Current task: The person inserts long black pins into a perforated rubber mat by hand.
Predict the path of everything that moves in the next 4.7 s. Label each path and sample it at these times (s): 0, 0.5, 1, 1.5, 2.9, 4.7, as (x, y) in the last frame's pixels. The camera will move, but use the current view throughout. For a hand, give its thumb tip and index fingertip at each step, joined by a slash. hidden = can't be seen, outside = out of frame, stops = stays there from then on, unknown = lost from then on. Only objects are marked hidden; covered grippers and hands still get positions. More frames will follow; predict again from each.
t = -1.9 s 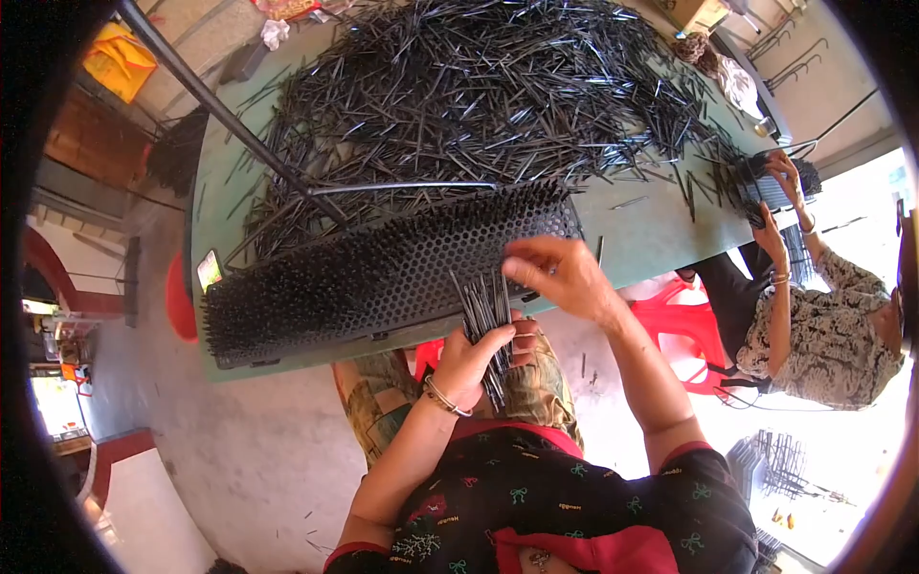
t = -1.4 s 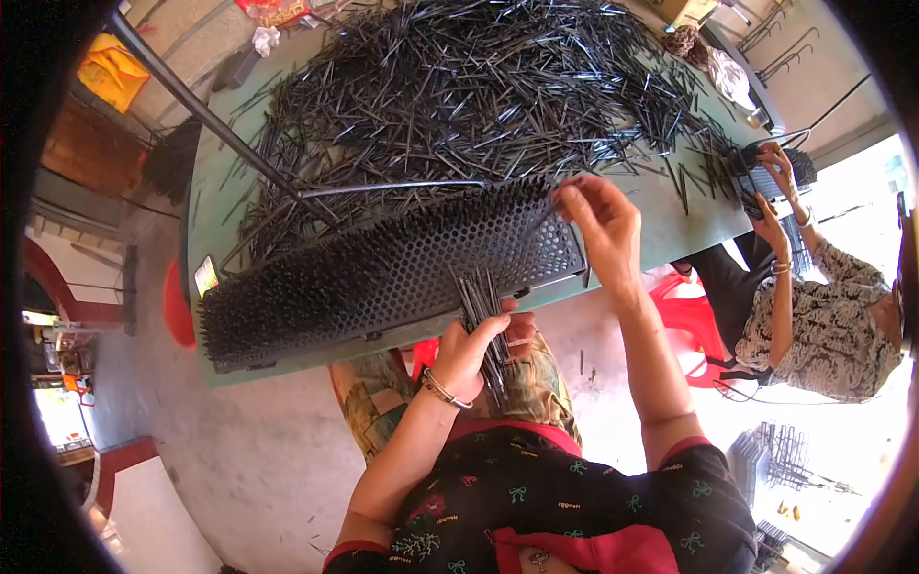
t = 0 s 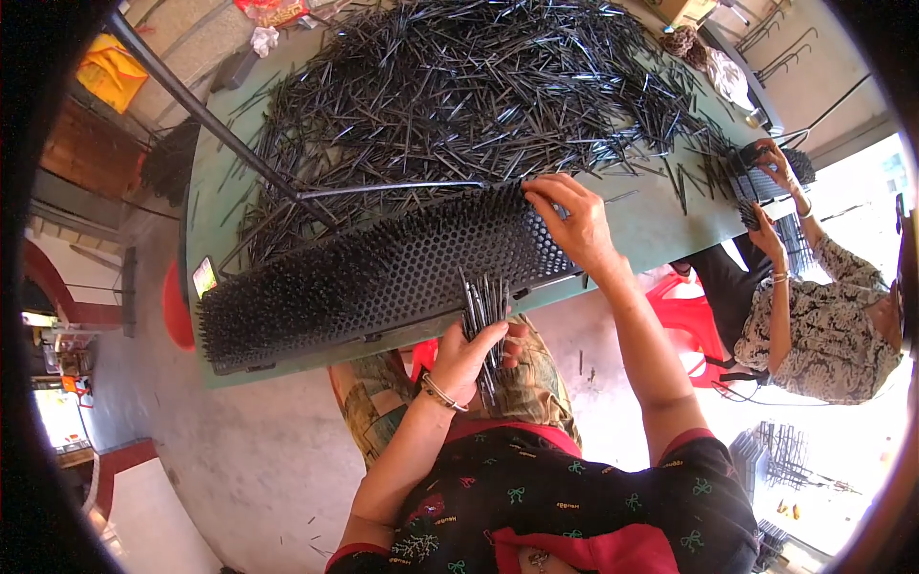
left hand: (501, 324)/(507, 313) (505, 324)/(510, 307) (510, 319)/(514, 309) (505, 320)/(511, 314) (523, 328)/(526, 326) (511, 318)/(518, 308)
right hand: (537, 194)/(532, 181) (504, 280)/(505, 282) (574, 193)/(563, 181) (552, 188)/(553, 168) (517, 295)/(512, 295) (565, 181)/(560, 168)

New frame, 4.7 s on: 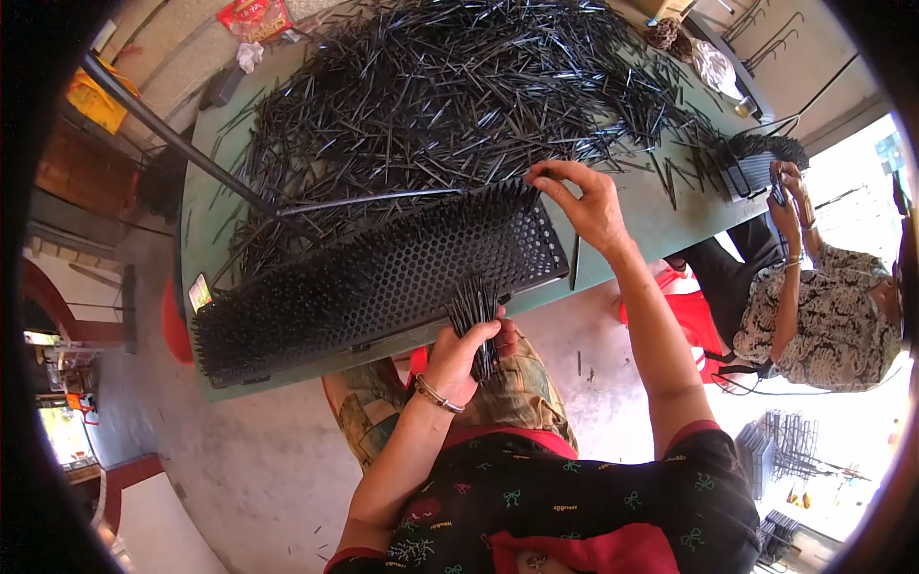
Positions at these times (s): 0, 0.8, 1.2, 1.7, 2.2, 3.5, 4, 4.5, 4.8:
bundle of long black pins: (477, 320) (475, 321) (470, 322) (470, 322) (460, 323) (423, 340) stops
left hand: (494, 323)/(502, 313) (494, 326)/(499, 313) (488, 329)/(495, 315) (489, 331)/(495, 317) (478, 328)/(488, 316) (443, 342)/(452, 330) (444, 342)/(452, 334) (440, 340)/(447, 329) (441, 340)/(450, 321)
right hand: (542, 183)/(537, 170) (532, 199)/(527, 181) (537, 195)/(534, 179) (539, 207)/(544, 202) (506, 261)/(512, 255) (399, 232)/(397, 216) (393, 258)/(377, 238) (411, 251)/(408, 238) (430, 297)/(441, 300)

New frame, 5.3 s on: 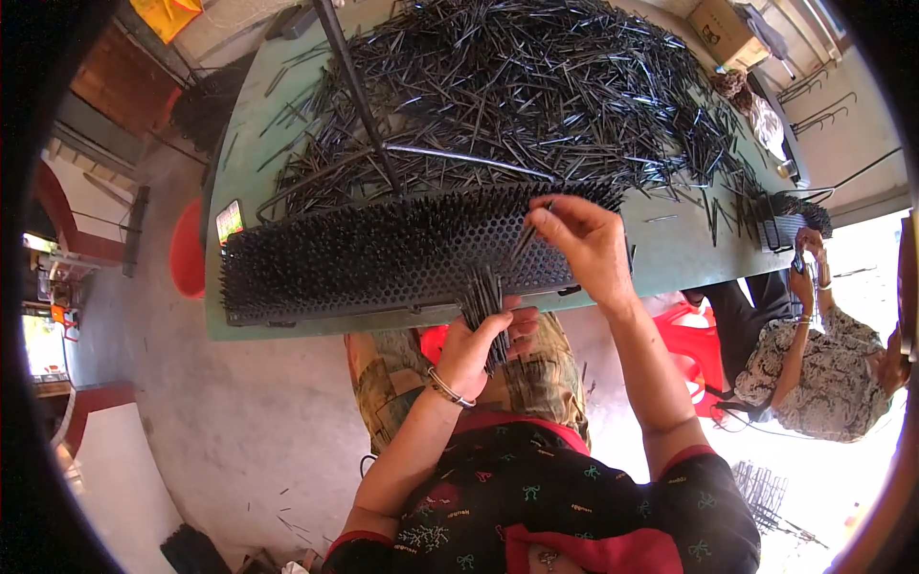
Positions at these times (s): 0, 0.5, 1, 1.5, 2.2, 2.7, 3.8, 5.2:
bundle of long black pins: (487, 310) (492, 309) (494, 308) (494, 303) (495, 309) (495, 309) (497, 307) (514, 303)
left hand: (505, 312)/(517, 300) (507, 315)/(517, 308) (511, 313)/(519, 305) (513, 303)/(522, 294) (515, 311)/(521, 305) (514, 312)/(521, 305) (516, 314)/(524, 305) (527, 311)/(535, 310)
right hand: (536, 218)/(532, 210) (513, 206)/(515, 186) (517, 211)/(517, 201) (534, 260)/(535, 259) (543, 193)/(548, 183) (528, 207)/(530, 187) (533, 207)/(527, 193) (539, 213)/(543, 193)

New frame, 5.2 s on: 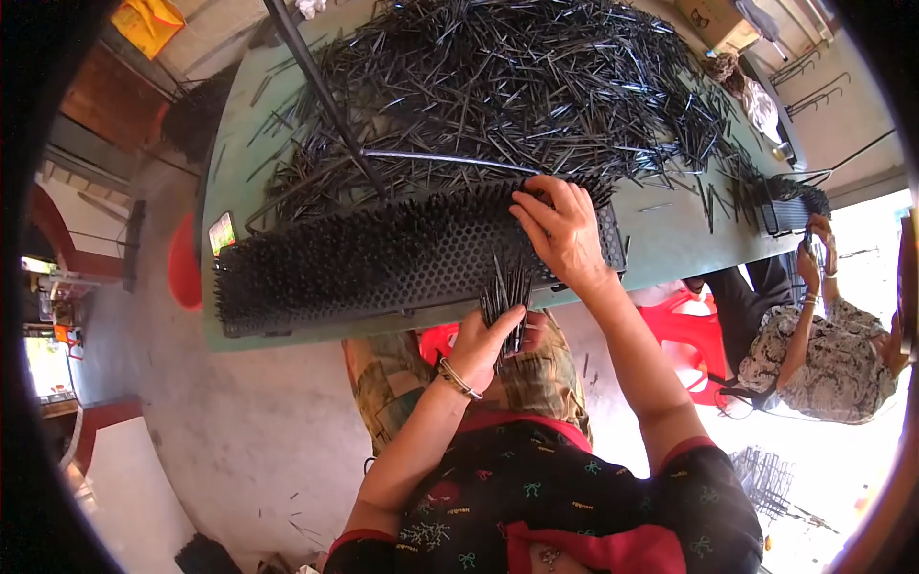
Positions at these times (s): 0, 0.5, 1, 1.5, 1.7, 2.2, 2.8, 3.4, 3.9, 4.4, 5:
bundle of long black pins: (505, 303) (525, 303) (513, 304) (515, 303) (516, 302) (522, 299) (510, 308) (519, 302) (516, 304) (511, 301) (518, 299)
left hand: (518, 310)/(527, 309) (537, 322)/(543, 327) (527, 311)/(537, 308) (526, 309)/(537, 315) (524, 309)/(536, 315) (533, 308)/(544, 316) (529, 312)/(537, 307) (536, 317)/(543, 307) (533, 314)/(540, 304) stops
right hand: (525, 211)/(527, 191) (555, 218)/(546, 212) (544, 193)/(546, 175) (537, 201)/(537, 192) (544, 206)/(544, 191) (573, 208)/(567, 212) (579, 219)/(570, 217) (552, 199)/(554, 179) (553, 209)/(557, 191) (564, 257)/(560, 249) (565, 195)/(568, 181)

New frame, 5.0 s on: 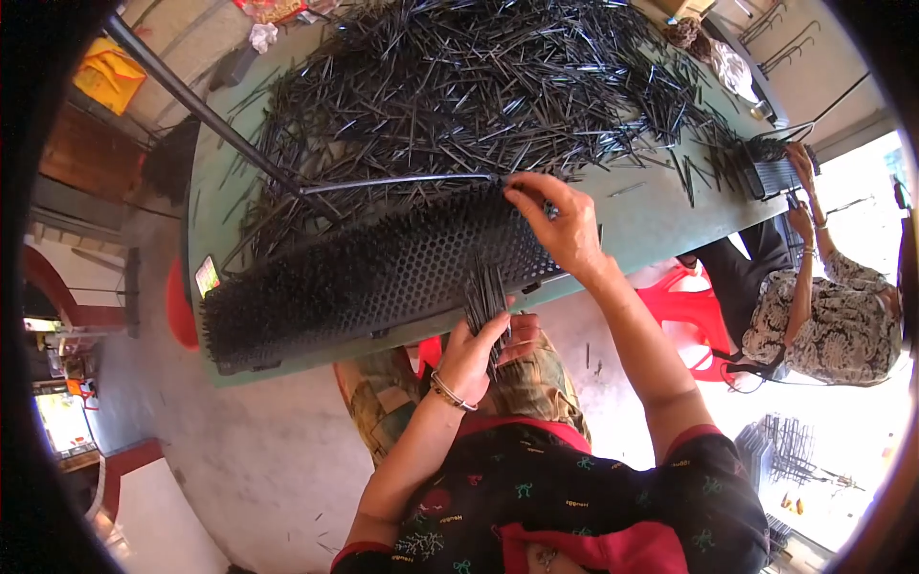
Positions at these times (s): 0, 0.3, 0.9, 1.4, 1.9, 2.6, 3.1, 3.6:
left hand: (504, 315)/(511, 303) (504, 317)/(512, 305) (516, 318)/(529, 308) stops
right hand: (517, 195)/(518, 179) (510, 215)/(502, 198) (517, 281)/(514, 273) (542, 182)/(544, 167) (532, 197)/(529, 180) (523, 276)/(520, 269) (563, 176)/(559, 164) (548, 196)/(543, 181)

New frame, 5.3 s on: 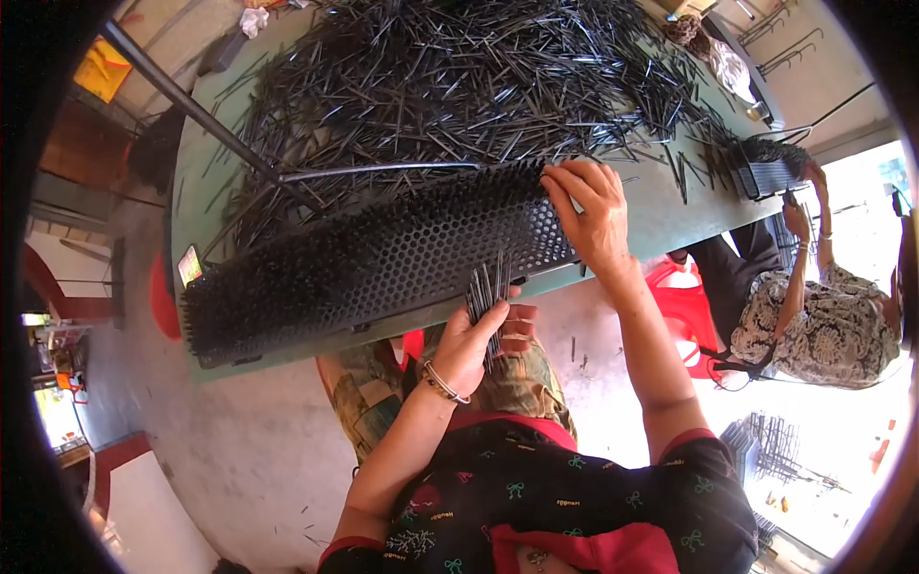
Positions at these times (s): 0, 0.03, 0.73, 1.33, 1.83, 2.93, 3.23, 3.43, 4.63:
bundle of long black pins: (488, 301) (488, 301) (491, 304) (482, 310) (476, 307) (442, 320) (443, 319) (441, 322) (441, 332)
left hand: (503, 304)/(516, 292) (502, 304)/(516, 293) (510, 301)/(526, 292) (494, 303)/(509, 300) (499, 307)/(512, 297) (453, 315)/(473, 304) (454, 317)/(473, 304) (452, 315)/(471, 300) (453, 318)/(482, 306)
right hand: (548, 189)/(550, 173) (549, 188)/(551, 172) (581, 210)/(581, 190) (566, 175)/(573, 156) (514, 262)/(516, 252) (401, 229)/(397, 212) (402, 235)/(393, 216) (407, 230)/(398, 211) (451, 186)/(453, 180)

